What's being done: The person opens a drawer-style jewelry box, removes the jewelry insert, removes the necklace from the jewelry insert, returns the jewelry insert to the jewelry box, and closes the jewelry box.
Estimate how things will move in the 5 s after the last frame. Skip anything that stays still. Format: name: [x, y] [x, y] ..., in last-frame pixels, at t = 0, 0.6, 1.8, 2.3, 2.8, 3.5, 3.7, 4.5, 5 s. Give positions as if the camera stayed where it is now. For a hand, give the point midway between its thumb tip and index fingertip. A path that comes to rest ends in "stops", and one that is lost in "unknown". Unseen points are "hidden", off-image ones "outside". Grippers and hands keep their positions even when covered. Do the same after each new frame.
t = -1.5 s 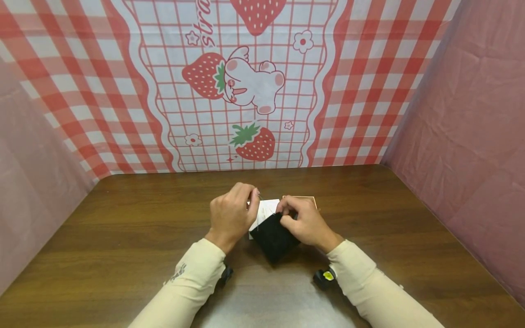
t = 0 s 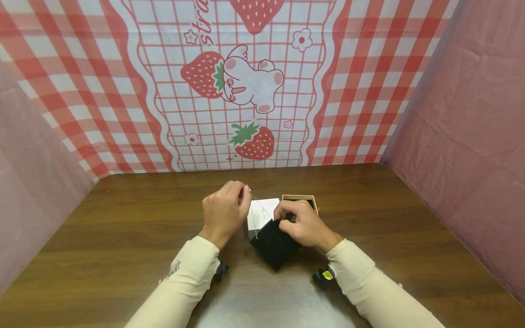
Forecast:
black jewelry insert: [275, 243] [277, 240] [278, 239] [279, 232] [279, 229] stops
thin silver necklace: [256, 213] [253, 212] [248, 209] [247, 203] [245, 200] [243, 198] [242, 197] [232, 200] [221, 208]
left hand: [250, 190] [243, 189] [238, 186] [234, 185] [230, 183] [227, 183] [225, 183] [217, 182] [217, 182]
right hand: [284, 221] [287, 217] [289, 216] [294, 211] [296, 209] stops

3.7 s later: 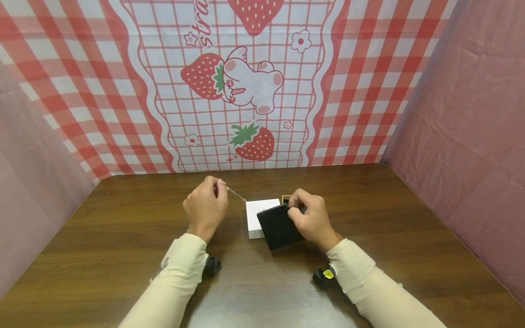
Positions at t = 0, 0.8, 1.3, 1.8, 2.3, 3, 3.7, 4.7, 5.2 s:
black jewelry insert: [281, 227] [281, 227] [281, 227] [281, 227] [281, 225] [284, 219] [296, 206] [300, 198] [300, 199]
thin silver necklace: [242, 198] [232, 200] [221, 208] [223, 210] stops
right hand: [297, 208] [297, 208] [297, 208] [297, 208] [298, 206] [303, 200] [315, 191] [323, 185] [323, 186]

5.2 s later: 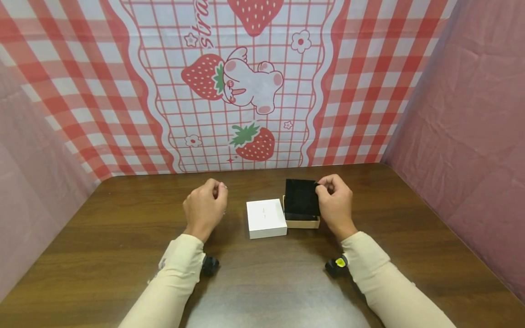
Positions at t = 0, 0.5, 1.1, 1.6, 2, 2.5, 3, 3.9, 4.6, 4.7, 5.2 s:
left hand: [227, 187] [226, 187] [224, 189] [225, 191] [225, 193] [226, 195] stops

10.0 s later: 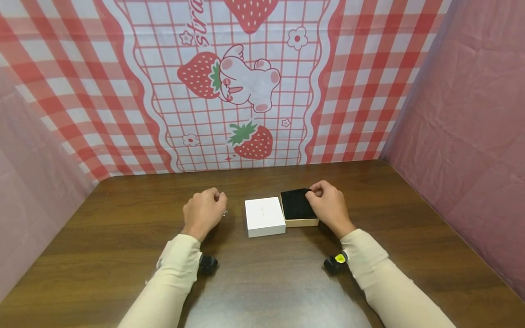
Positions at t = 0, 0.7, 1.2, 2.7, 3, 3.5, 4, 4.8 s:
left hand: [226, 199] [227, 199] [227, 199] [228, 199] [228, 199] [233, 199] [238, 200] [247, 211]

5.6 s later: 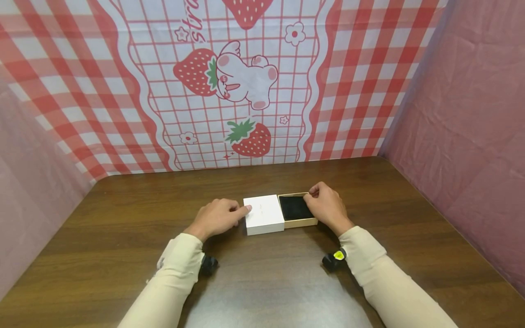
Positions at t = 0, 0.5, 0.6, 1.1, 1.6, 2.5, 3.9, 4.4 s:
left hand: [250, 214] [252, 218] [252, 219] [252, 222] [254, 225] stops

